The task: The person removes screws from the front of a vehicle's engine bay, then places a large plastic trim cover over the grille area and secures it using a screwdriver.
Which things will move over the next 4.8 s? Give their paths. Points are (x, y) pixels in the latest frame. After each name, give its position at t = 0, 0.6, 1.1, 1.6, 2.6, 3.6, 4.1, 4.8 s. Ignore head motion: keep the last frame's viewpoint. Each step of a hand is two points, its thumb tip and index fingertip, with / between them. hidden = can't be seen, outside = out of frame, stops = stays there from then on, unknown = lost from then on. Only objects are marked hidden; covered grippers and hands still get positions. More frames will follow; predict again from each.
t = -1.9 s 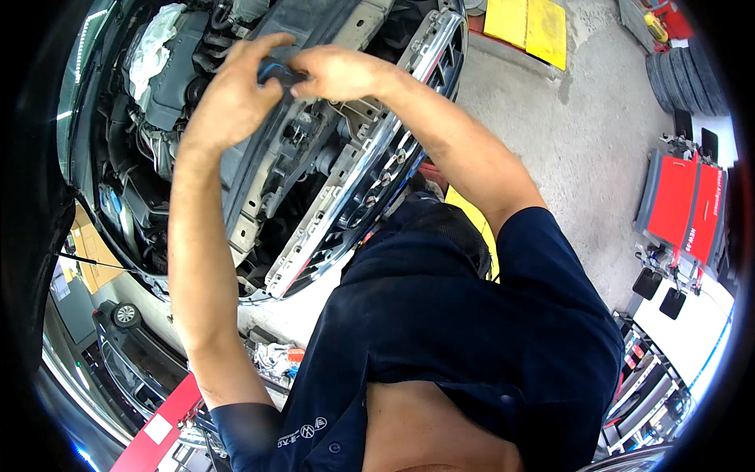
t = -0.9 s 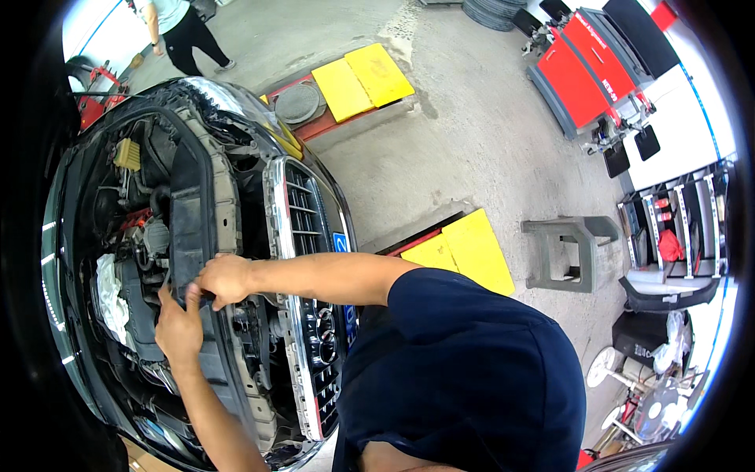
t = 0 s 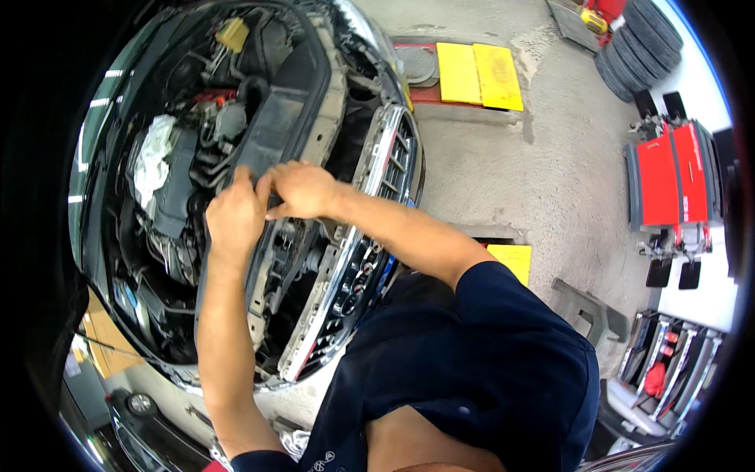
blue and black screwdriver: (267, 196) (271, 195) (275, 195) (263, 205) (256, 207) (265, 194) (253, 178) (335, 43)
left hand: (267, 186)/(250, 181) (270, 184)/(245, 181) (269, 188)/(252, 184) (264, 192)/(243, 189) (255, 175)/(254, 190) (274, 173)/(275, 182) (245, 154)/(248, 162) (349, 21)/(348, 28)
right hand: (273, 211)/(273, 186) (278, 213)/(284, 190) (280, 216)/(279, 186) (284, 220)/(280, 202) (288, 210)/(284, 199) (400, 164)/(398, 156) (424, 139)/(421, 133) (363, 71)/(373, 72)

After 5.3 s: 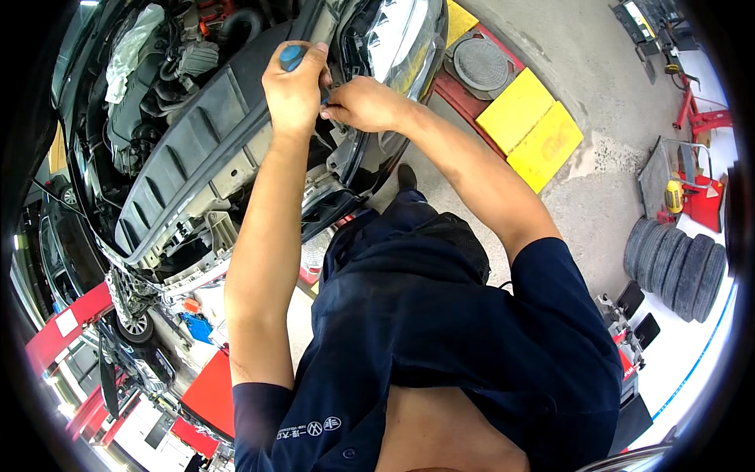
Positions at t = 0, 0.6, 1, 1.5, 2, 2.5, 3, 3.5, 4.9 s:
blue and black screwdriver: (298, 66) (301, 113) (335, 101) (332, 122) (332, 108) (324, 108) hidden hidden (339, 92)
left hand: (321, 47)/(318, 54) (316, 123)/(312, 90) (360, 110)/(346, 77) (354, 123)/(345, 123) (353, 119)/(344, 132) (353, 121)/(347, 128) (352, 119)/(345, 121) (338, 119)/(337, 111) (357, 117)/(350, 129)
right hand: (325, 115)/(337, 113) (326, 136)/(335, 127) (361, 102)/(325, 66) (309, 130)/(318, 96) (324, 115)/(324, 82) (310, 124)/(326, 89) (303, 130)/(324, 102) (297, 136)/(306, 109) (334, 116)/(323, 81)

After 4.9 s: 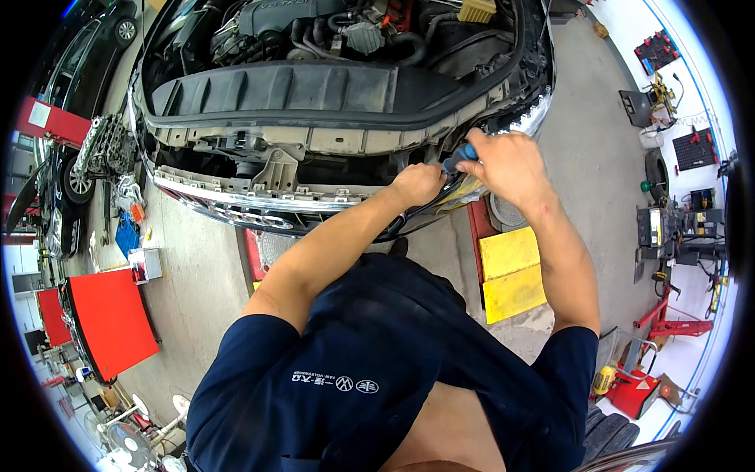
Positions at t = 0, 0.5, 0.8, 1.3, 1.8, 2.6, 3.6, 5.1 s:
blue and black screwdriver: (460, 156) (464, 159) (468, 153) (467, 155) (480, 147) (437, 153) (175, 249) (78, 343)
left hand: (445, 179)/(430, 183) (446, 182)/(443, 182) (450, 179)/(445, 177) (449, 177)/(445, 174) (485, 164)/(471, 141) (487, 178)/(486, 158) (178, 299)/(158, 287) (181, 417)/(184, 415)
right hand: (466, 169)/(477, 146) (481, 170)/(476, 142) (488, 171)/(473, 140) (486, 167)/(460, 145) (476, 162)/(469, 129) (434, 153)/(432, 137) (200, 254)/(208, 250) (84, 333)/(84, 331)

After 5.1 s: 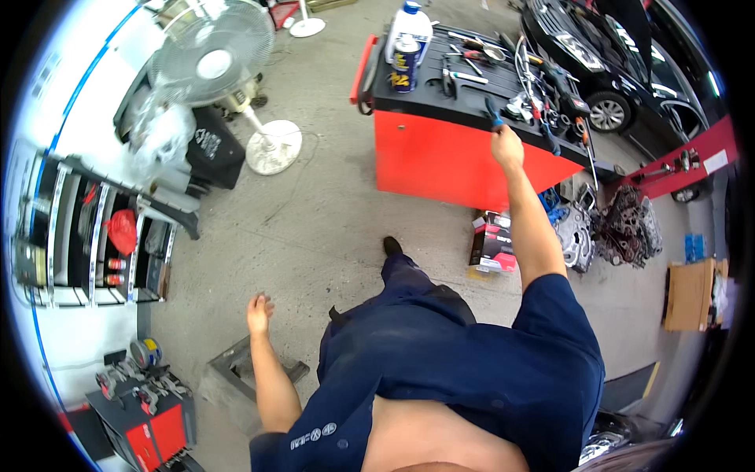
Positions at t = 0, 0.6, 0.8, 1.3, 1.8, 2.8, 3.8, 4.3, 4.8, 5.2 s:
blue and black screwdriver: (494, 114) (497, 124) (498, 86) (498, 86) hidden hidden hidden hidden hidden hidden
long black plastic trim cover with yellow label: (120, 189) (120, 189) (120, 189) (120, 189) (120, 189) (120, 189) (121, 250) (93, 325) outside outside
handful of small black fasteners: hidden (435, 69) (435, 69) (451, 67) (465, 66) hidden hidden hidden hidden hidden
left hand: (266, 301)/(269, 301) (315, 334)/(315, 334) (305, 315)/(307, 317) (314, 316)/(316, 320) (312, 319)/(313, 322) (249, 341)/(259, 341) (272, 275)/(292, 269) (305, 360)/(318, 361) (363, 433)/(373, 431) (442, 465)/(448, 456)
right hand: (496, 138)/(496, 136) (478, 87)/(485, 90) (437, 90)/(438, 84) (429, 102)/(437, 102) (475, 67)/(477, 77) (146, 178)/(154, 175) (105, 234)/(111, 233) (50, 288)/(55, 289) unknown

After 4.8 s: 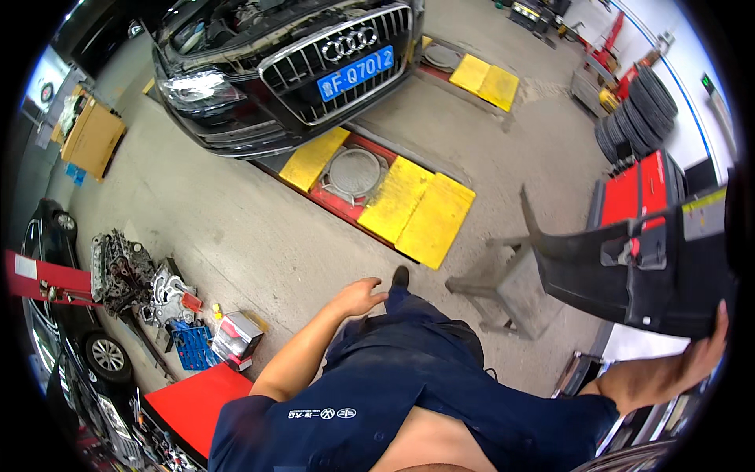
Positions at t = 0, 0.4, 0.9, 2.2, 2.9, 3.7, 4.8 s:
long black plastic trim cover with yellow label: (617, 243) (533, 54) (336, 13) (317, 37) (323, 33) (324, 35) (329, 36)
left hand: (385, 294)/(379, 279) (319, 201)/(315, 201) (230, 44)/(246, 39) (258, 56)/(243, 48) (259, 43)/(246, 48) (264, 41)/(252, 45) (271, 40)/(263, 36)

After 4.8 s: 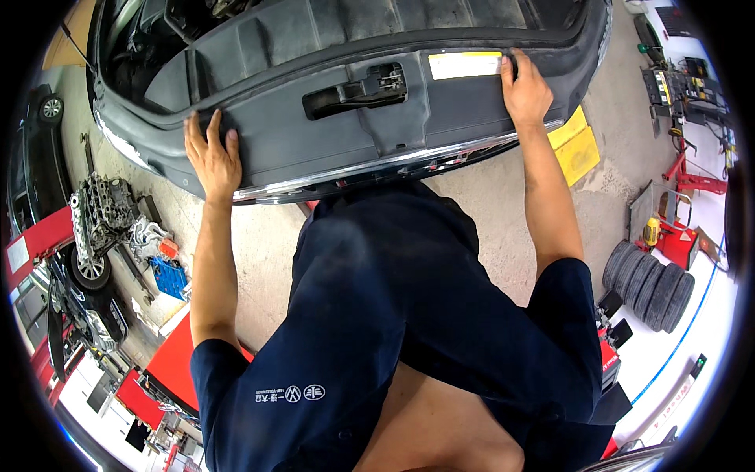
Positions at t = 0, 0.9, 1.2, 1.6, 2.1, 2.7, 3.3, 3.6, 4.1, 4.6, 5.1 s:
long black plastic trim cover with yellow label: (366, 118) (339, 112) (354, 109) stops
left hand: (232, 131)/(215, 111) (156, 120)/(135, 127) (159, 118)/(139, 120) (124, 100)/(110, 102) (131, 102)/(117, 101) (268, 128)/(249, 95) (331, 121)/(321, 86) (481, 94)/(496, 53) (542, 82)/(543, 40) (566, 96)/(576, 69) (576, 51)/(580, 33)
right hand: (505, 57)/(516, 45) (465, 54)/(466, 40) (468, 58)/(466, 41) (478, 65)/(474, 46) (475, 75)/(474, 54) (389, 90)/(403, 101) (487, 73)/(488, 82) (513, 183)/(507, 186) (547, 245)/(539, 253) (590, 173)/(586, 181) (605, 119)/(601, 118)

